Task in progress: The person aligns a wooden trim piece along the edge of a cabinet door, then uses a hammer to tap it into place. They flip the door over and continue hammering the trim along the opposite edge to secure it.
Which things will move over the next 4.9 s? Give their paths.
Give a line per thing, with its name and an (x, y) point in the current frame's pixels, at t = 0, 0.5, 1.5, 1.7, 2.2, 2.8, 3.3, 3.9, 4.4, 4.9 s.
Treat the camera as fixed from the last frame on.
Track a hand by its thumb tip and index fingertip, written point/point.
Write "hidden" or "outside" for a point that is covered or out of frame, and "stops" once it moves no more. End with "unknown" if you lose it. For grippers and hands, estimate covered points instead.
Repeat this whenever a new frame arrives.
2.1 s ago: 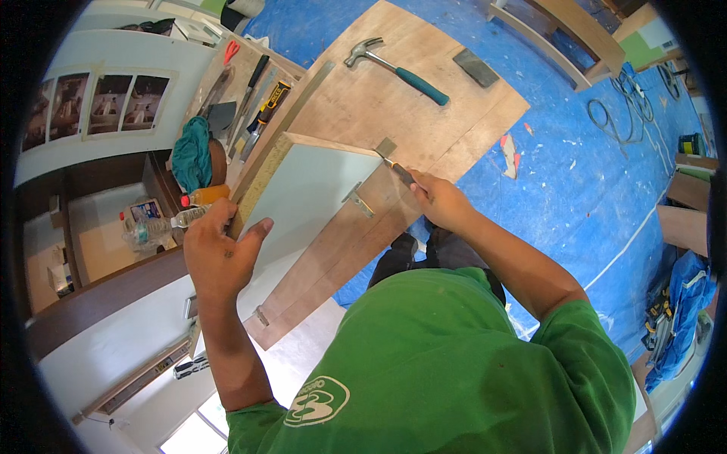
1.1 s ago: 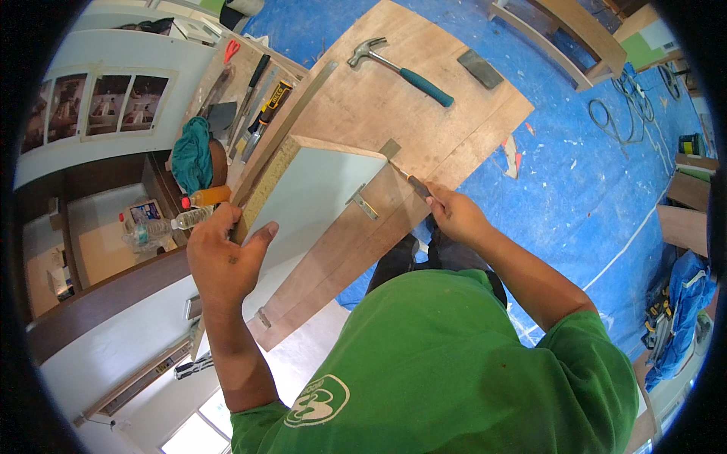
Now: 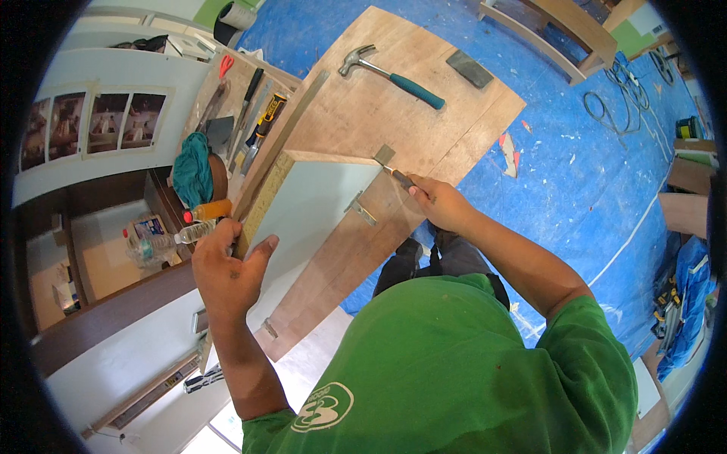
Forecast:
white cabinet door with hinges: (289, 227) (288, 226) (289, 229) (290, 227) (290, 228) (288, 227) (290, 226) (290, 225) (292, 225) (305, 238)
black and orange utility knife: (411, 186) (411, 186) (423, 194) (414, 188) (410, 187) (421, 198) (416, 190) (408, 186) (421, 200) (419, 200)
left hand: (270, 244)/(244, 243) (268, 241)/(242, 239) (274, 244)/(248, 242) (273, 244)/(248, 241) (273, 245)/(248, 244) (270, 245)/(245, 243) (272, 245)/(247, 242) (271, 247)/(245, 244) (270, 240)/(246, 238) (292, 252)/(266, 246)
right hand: (412, 191)/(407, 176) (413, 192)/(407, 178) (427, 203)/(422, 188) (415, 191)/(409, 176) (411, 191)/(407, 175) (423, 204)/(418, 189) (418, 196)/(413, 182) (410, 191)/(406, 175) (425, 205)/(421, 189) (422, 207)/(418, 191)

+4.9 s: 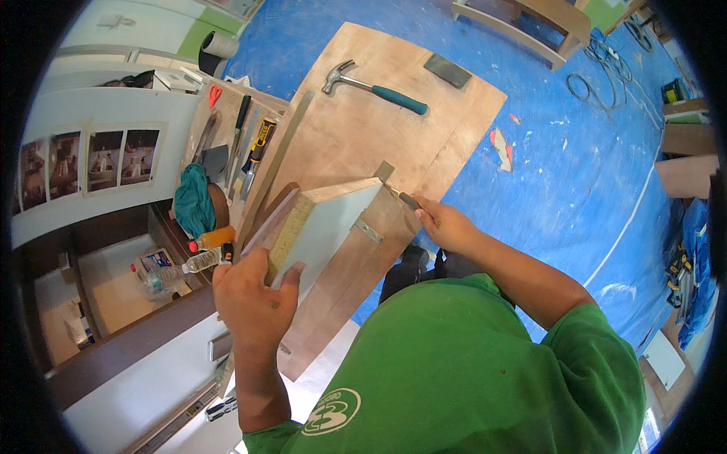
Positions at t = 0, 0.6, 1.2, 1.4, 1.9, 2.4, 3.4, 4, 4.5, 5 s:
white cabinet door with hinges: (307, 254) (305, 248) (301, 258) (299, 268) (281, 307) (282, 311) (299, 304) (286, 245) (282, 238) (281, 236)
black and orange utility knife: (416, 207) (423, 211) (391, 138) (390, 140) (401, 144) (401, 144) (401, 144) (390, 142) (407, 186) (400, 188)
small trim offcut: (384, 170) (384, 170) (384, 170) (384, 170) (379, 194) (381, 193) (397, 198) (369, 162) stops
left hand: (296, 269)/(270, 266) (293, 261)/(266, 266) (290, 271)/(265, 272) (284, 289)/(258, 286) (253, 344)/(227, 344) (255, 347)/(230, 348) (280, 341)/(248, 338) (275, 256)/(251, 254) (271, 249)/(246, 249) (272, 250)/(248, 245)
right hand: (419, 213)/(414, 198) (427, 220)/(421, 203) (396, 153)/(402, 137) (394, 151)/(399, 135) (375, 180)/(375, 192) (375, 179)/(380, 186) (389, 191)/(398, 194) (403, 155)/(397, 134) (412, 195)/(411, 187) (404, 200)/(405, 191)

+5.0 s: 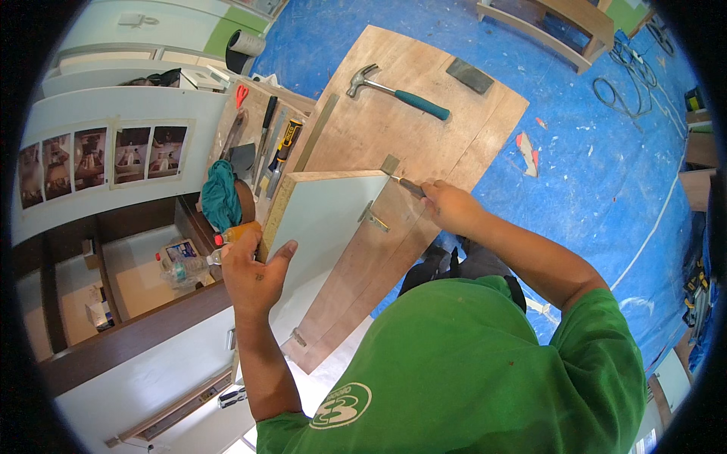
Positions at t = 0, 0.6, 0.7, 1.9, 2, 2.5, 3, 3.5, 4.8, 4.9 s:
white cabinet door with hinges: (302, 236) (306, 237) (305, 239) (308, 261) (308, 268) (325, 263) (321, 259) (283, 306) (287, 327) (286, 327)
black and orange utility knife: (420, 192) (414, 196) (414, 198) (414, 142) (424, 149) stops
small trim offcut: (390, 165) (390, 165) (390, 165) (390, 165) (390, 165) (400, 177) (404, 177) hidden (376, 224) (377, 222)
left hand: (293, 249)/(270, 243) (289, 247)/(267, 246) (288, 248)/(266, 248) (293, 281)/(270, 276) (292, 287)/(269, 283) (318, 282)/(296, 278) (319, 272)/(296, 268) (306, 284)/(281, 272) (288, 311)/(265, 309) (288, 312)/(265, 309)
right hand: (424, 203)/(426, 195) (418, 208)/(421, 198) (418, 209)/(421, 199) (423, 158)/(416, 140) (414, 164)/(406, 150) (403, 178)/(396, 170) (406, 168)/(406, 162) (560, 218)/(563, 205) (396, 195)/(407, 194) (400, 194)/(410, 193)

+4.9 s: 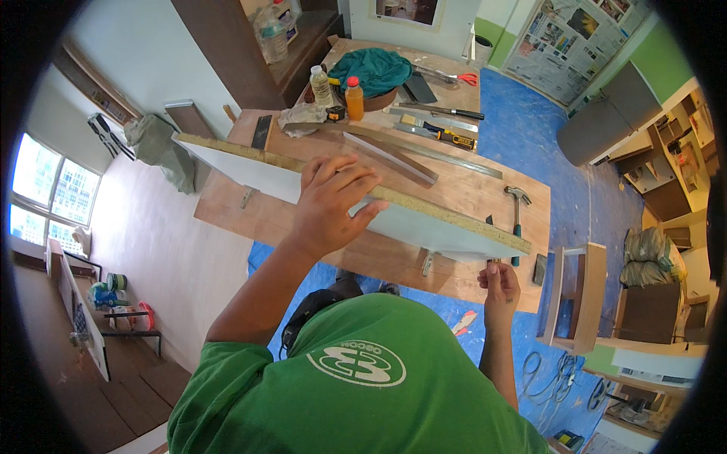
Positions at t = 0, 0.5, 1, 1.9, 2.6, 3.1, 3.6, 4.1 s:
white cabinet door with hinges: (358, 208) (353, 206) (352, 201) (315, 191) (324, 198) (302, 187) (272, 175) (272, 168)
small trim offcut: (493, 263) (494, 264) (499, 282) (501, 279) hidden hidden hidden hidden
left hand: (381, 207)/(376, 179) (376, 205)/(367, 178) (341, 195)/(322, 155) (337, 184)/(318, 153) (333, 190)/(319, 157) (284, 167)/(272, 140) (195, 148)/(192, 137) (194, 149)/(195, 141)
right hand: (493, 264)/(488, 269) (497, 266)/(492, 269) (505, 284)/(505, 276) (512, 272)/(516, 263) (549, 254)/(564, 237) (445, 228)/(451, 202) (472, 243)/(477, 212) (473, 167)/(468, 141)

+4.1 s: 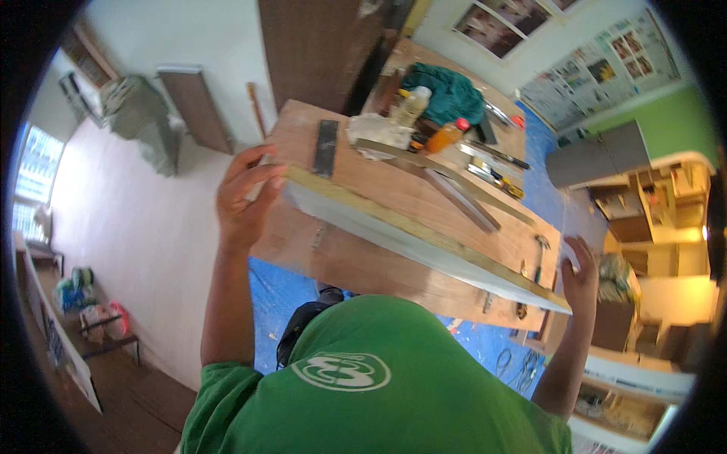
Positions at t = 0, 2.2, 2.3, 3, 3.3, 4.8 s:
white cabinet door with hinges: (426, 242) (395, 244) (390, 242) (389, 233) (384, 231) (379, 238)
long wood-grain trim strip: (457, 177) hidden (615, 73) (494, 179) (484, 175) (443, 192)
left hand: (280, 179)/(282, 167) (295, 183)/(290, 160) (295, 182)/(290, 158) (296, 179)/(293, 157) (297, 178)/(294, 156) (301, 180)/(300, 161)

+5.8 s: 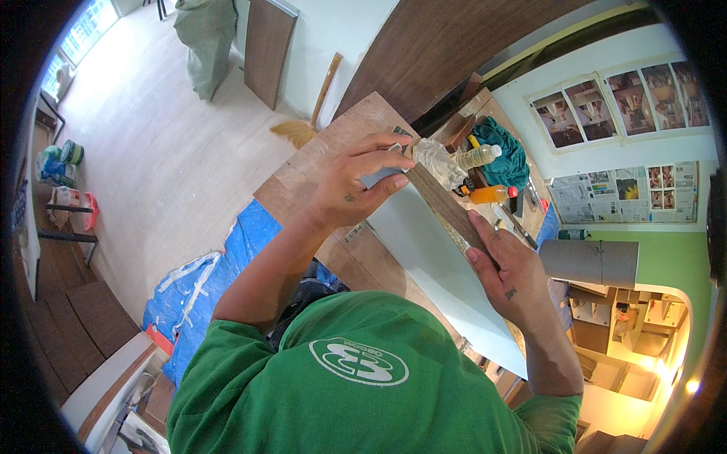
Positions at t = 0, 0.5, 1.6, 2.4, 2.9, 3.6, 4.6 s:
white cabinet door with hinges: (443, 261) (442, 259) (439, 256) (436, 255) (436, 251) stops
left hand: (403, 179)/(410, 166) (402, 176)/(410, 166) (393, 179)/(409, 165) (407, 189)/(420, 160) stops

